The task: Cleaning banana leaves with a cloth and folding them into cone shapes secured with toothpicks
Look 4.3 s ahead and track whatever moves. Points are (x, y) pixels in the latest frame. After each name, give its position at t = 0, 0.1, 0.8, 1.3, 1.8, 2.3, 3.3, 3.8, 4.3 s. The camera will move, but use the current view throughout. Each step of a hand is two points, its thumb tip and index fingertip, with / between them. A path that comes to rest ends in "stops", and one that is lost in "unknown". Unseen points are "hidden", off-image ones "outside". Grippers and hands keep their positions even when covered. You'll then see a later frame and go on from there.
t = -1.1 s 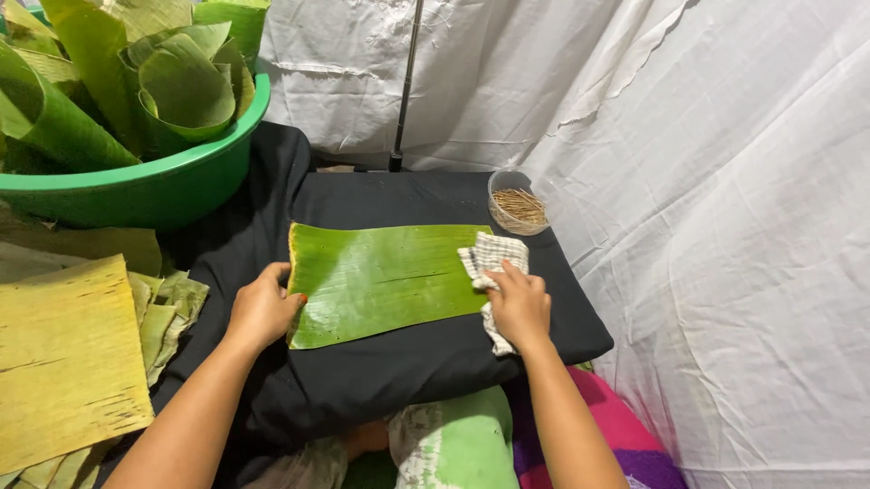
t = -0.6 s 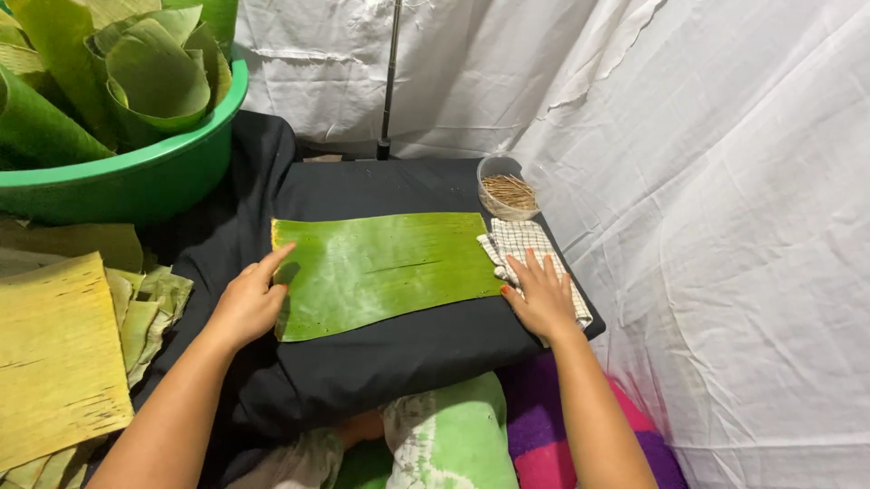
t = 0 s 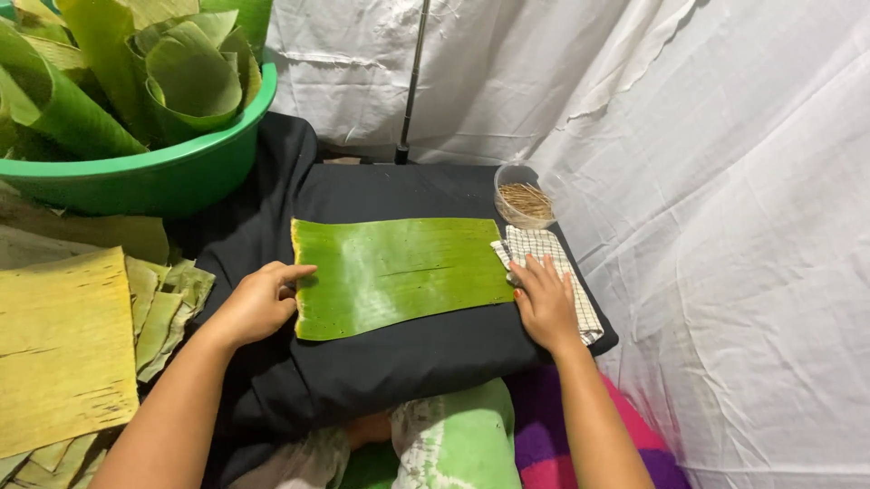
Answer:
green rectangular banana leaf: (401, 274) (399, 272) (395, 253) (400, 255) (397, 238) (394, 262) (387, 266) (398, 257) (401, 256)
left hand: (285, 306)/(311, 268) (290, 307)/(320, 273) (300, 266)/(310, 261) (284, 257)/(294, 248) (267, 221)/(279, 224) (280, 230)/(285, 237) (306, 255)/(291, 240) (336, 290)/(345, 230) (378, 309)/(334, 209)
right hand: (518, 290)/(509, 264) (510, 291)/(491, 272) (510, 293)/(499, 269) (514, 273)/(510, 269) (518, 218)/(518, 216) (486, 215)/(489, 215) (470, 226)/(468, 211) (452, 248)/(454, 237) (454, 247)/(455, 235)

